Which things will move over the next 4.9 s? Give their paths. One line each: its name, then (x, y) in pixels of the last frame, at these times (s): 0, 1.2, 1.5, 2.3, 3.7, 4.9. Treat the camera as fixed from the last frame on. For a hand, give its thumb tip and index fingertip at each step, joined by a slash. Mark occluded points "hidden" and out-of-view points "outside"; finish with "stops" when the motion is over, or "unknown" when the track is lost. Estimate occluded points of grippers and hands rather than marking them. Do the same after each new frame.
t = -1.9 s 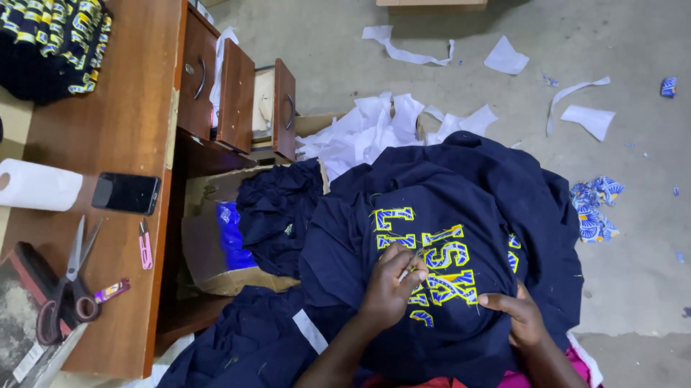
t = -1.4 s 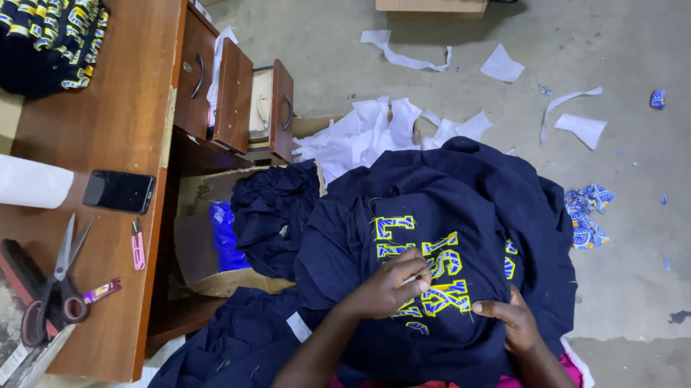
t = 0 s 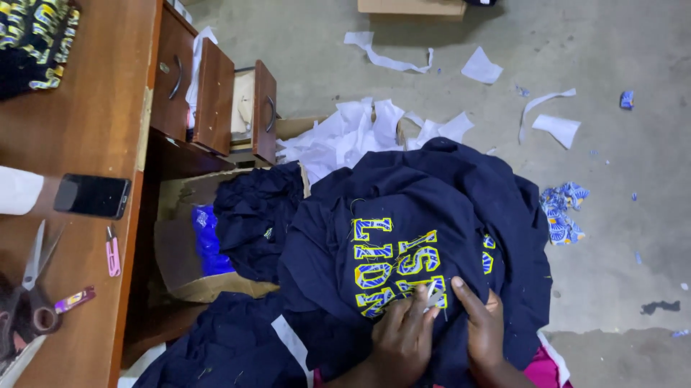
navy garment with yellow and blue lettering: (412, 259) (391, 260) (390, 260) (391, 263) (409, 245) (409, 249)
small metal thread snips: (429, 293) (399, 306) (398, 305) (397, 304) (403, 289) (414, 291)
left hand: (430, 308)/(419, 286) (406, 311)/(388, 296) (404, 314)/(388, 295) (404, 312)/(387, 295) (402, 301)/(404, 284) (403, 303)/(416, 286)
right hand: (458, 283)/(449, 288) (428, 295)/(419, 299) (425, 295)/(422, 310) (427, 296)/(423, 300) (454, 278)/(445, 259) (459, 299)/(452, 288)

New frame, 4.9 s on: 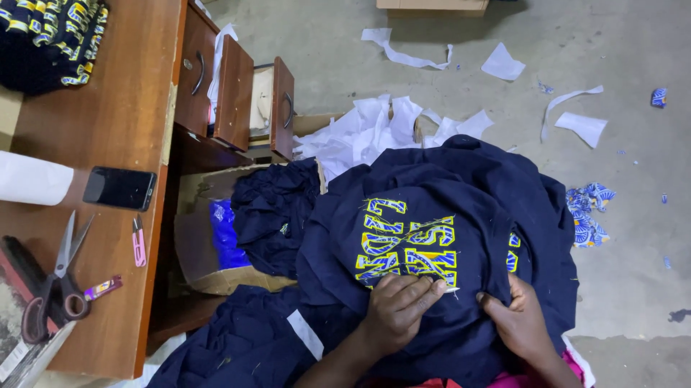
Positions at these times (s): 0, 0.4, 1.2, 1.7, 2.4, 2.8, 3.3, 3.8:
right hand: (482, 301)/(475, 289) (484, 302)/(476, 284) (489, 270)/(484, 260) (473, 271)/(463, 257) (472, 275)/(463, 260) (473, 278)/(464, 260) (479, 279)/(469, 259) (478, 286)/(471, 263)

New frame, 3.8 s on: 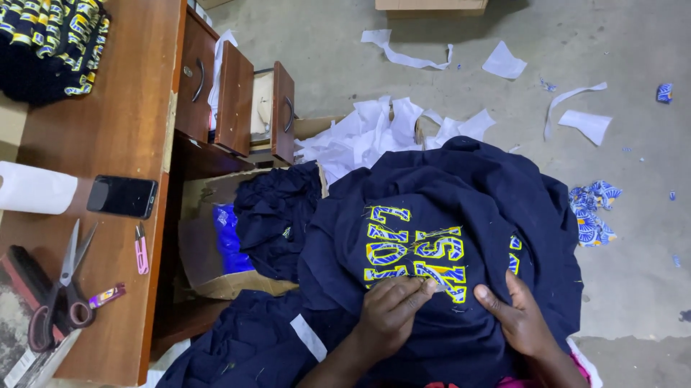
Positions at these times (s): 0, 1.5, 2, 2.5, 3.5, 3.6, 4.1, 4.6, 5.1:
small metal thread snips: (429, 286) (433, 288) (438, 277) (423, 319) (429, 255) (433, 255) (444, 258) stops
left hand: (426, 300)/(435, 283) (427, 298)/(433, 281) (437, 290)/(442, 270) (419, 326)/(435, 314) (426, 265)/(427, 246) (426, 266)/(429, 247) (440, 272)/(440, 247) (447, 271)/(446, 249) (445, 271)/(448, 248)
right hand: (480, 287)/(473, 263) (491, 289)/(479, 269) (483, 265)/(482, 264) (450, 284)/(444, 277) (460, 282)/(453, 266) (461, 281)/(454, 267) (459, 280)/(466, 283) (455, 280)/(457, 277) (459, 278)/(461, 270)

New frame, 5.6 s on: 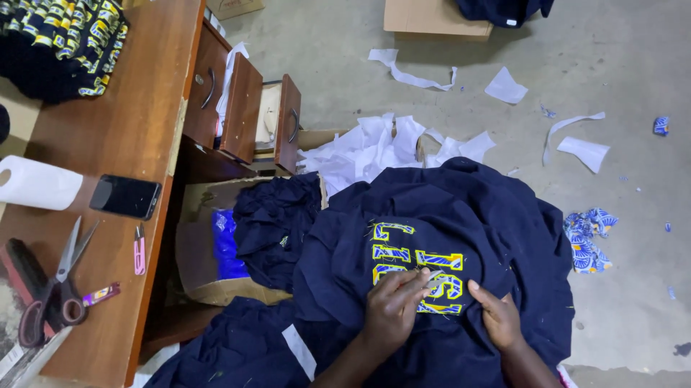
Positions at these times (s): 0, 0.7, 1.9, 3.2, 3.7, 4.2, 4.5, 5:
left hand: (423, 290)/(427, 270) (427, 292)/(440, 276) (430, 300)/(432, 280) (425, 287)/(426, 266) (430, 286)/(434, 265) (429, 282)/(436, 268) (424, 283)/(428, 263) (420, 287)/(432, 269)
right hand: (474, 288)/(468, 278) (478, 288)/(472, 275) (488, 297)/(479, 282) (478, 306)/(471, 303) (481, 309)/(472, 307) (481, 306)/(473, 305) (480, 306)/(473, 303) (490, 309)/(480, 306)

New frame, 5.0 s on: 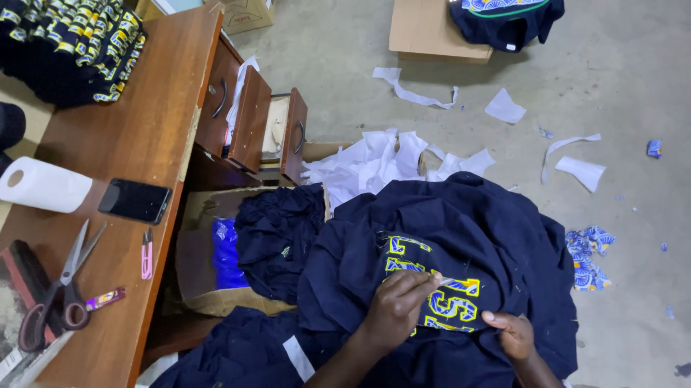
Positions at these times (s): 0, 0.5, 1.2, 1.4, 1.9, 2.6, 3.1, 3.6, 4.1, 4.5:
navy garment with yellow and blue lettering: (441, 291) (436, 279) (450, 278) stops
small metal thread snips: (441, 282) (412, 248) (435, 281) (441, 284) stops
left hand: (428, 292)/(441, 275) (414, 264)/(412, 245) (428, 293)/(433, 273) (434, 295)/(438, 277) (434, 292)/(440, 275) (436, 291)/(441, 273) (432, 295)/(438, 275) (431, 294)/(435, 273) (433, 293)/(440, 277) (436, 294)/(442, 275)
right hand: (493, 320)/(484, 316) (447, 312)/(447, 305) (476, 313)/(471, 302) (480, 311)/(473, 304) (479, 318)/(472, 308) stops

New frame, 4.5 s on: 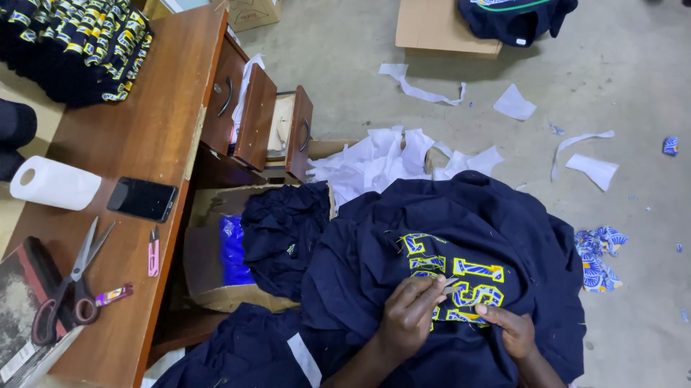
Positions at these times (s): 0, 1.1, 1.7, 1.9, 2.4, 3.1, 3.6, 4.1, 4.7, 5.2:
small metal thread snips: (446, 286) (446, 284) (448, 286) (448, 286) (446, 292) (447, 288) (443, 288) (451, 283) (457, 287) (453, 314)
left hand: (440, 296)/(445, 278) (433, 293)/(444, 280) (437, 294)/(444, 279) (435, 295)/(445, 280) (439, 303)/(445, 284) (436, 299)/(445, 283) (436, 299)/(443, 282) (441, 292)/(448, 277) (448, 299)/(455, 282) (449, 328)/(446, 305)

